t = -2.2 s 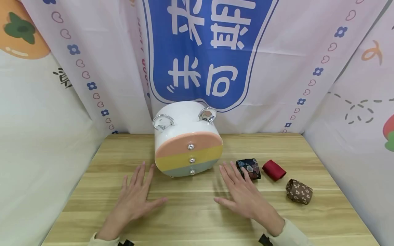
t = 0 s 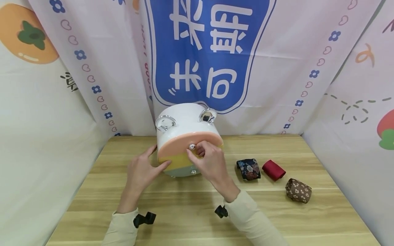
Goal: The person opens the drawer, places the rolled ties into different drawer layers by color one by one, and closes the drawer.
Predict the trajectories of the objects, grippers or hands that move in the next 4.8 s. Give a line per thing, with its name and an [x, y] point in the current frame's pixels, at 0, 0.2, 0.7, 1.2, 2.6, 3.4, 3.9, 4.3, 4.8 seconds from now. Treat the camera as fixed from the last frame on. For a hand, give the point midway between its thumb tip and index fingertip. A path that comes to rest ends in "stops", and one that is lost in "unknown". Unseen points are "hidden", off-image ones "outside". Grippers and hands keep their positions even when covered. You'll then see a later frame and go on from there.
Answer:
peach-pink drawer: [189, 143] [190, 143] [189, 143] [190, 146] [194, 158] [196, 163] [196, 167] stops
right hand: [186, 151] [186, 151] [186, 151] [188, 154] [193, 169] [195, 176] [196, 179] [197, 182] [225, 182]

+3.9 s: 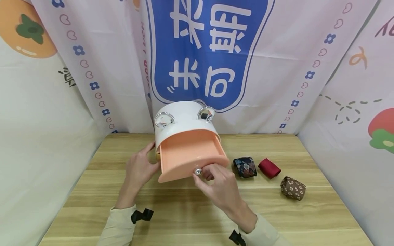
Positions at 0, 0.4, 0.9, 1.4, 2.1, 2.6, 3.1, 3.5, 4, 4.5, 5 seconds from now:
rolled red tie: [269, 168] [269, 168] [269, 168] [269, 168] [269, 168] [267, 168] [265, 167] [265, 165] [266, 167] [267, 170] [259, 164]
right hand: [194, 175] [195, 179] [222, 178] [253, 171] [261, 159] [261, 169] [258, 170] [260, 167] [259, 169] [258, 171] [250, 165]

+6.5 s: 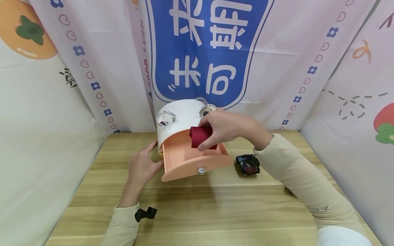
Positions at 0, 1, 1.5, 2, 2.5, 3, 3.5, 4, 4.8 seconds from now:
rolled red tie: [203, 137] [192, 148] stops
right hand: [193, 142] [183, 153] [185, 153] [189, 150] [200, 141] [207, 160] [205, 175] [198, 180] [194, 177]

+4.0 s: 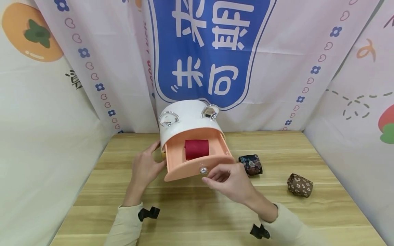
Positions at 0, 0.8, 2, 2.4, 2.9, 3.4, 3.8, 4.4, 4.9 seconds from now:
peach-pink drawer: [199, 163] [198, 162] [194, 145] [193, 141] stops
left hand: [160, 150] [161, 149] [162, 149] [163, 149] [163, 148] [158, 144] stops
right hand: [201, 180] [196, 177] [190, 156] [188, 151] [188, 149] [192, 155] [192, 161] stops

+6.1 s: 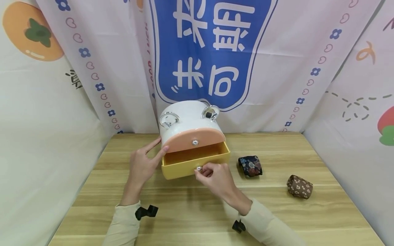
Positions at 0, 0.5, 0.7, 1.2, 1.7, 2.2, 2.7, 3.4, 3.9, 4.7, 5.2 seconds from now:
yellow drawer: [196, 166] [198, 171] [198, 173] stops
rolled brown floral tie: [300, 187] [300, 187] [300, 187] [300, 187] [300, 187] [300, 187] [300, 187] [300, 187] [299, 186] [292, 177] [282, 176]
right hand: [192, 173] [193, 178] [194, 180] [196, 185] [200, 187] [231, 182] [280, 175] [294, 185] [291, 186] [284, 176] [275, 175]

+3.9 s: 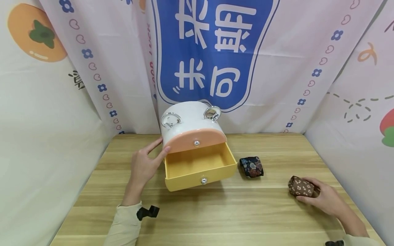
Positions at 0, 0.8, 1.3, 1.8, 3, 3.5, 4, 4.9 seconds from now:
rolled brown floral tie: [301, 187] [293, 177] [284, 177] [272, 183] [249, 174] [239, 159] [222, 153] [206, 155]
right hand: [293, 187] [285, 177] [277, 176] [265, 183] [241, 173] [232, 159] [217, 154] [201, 157]

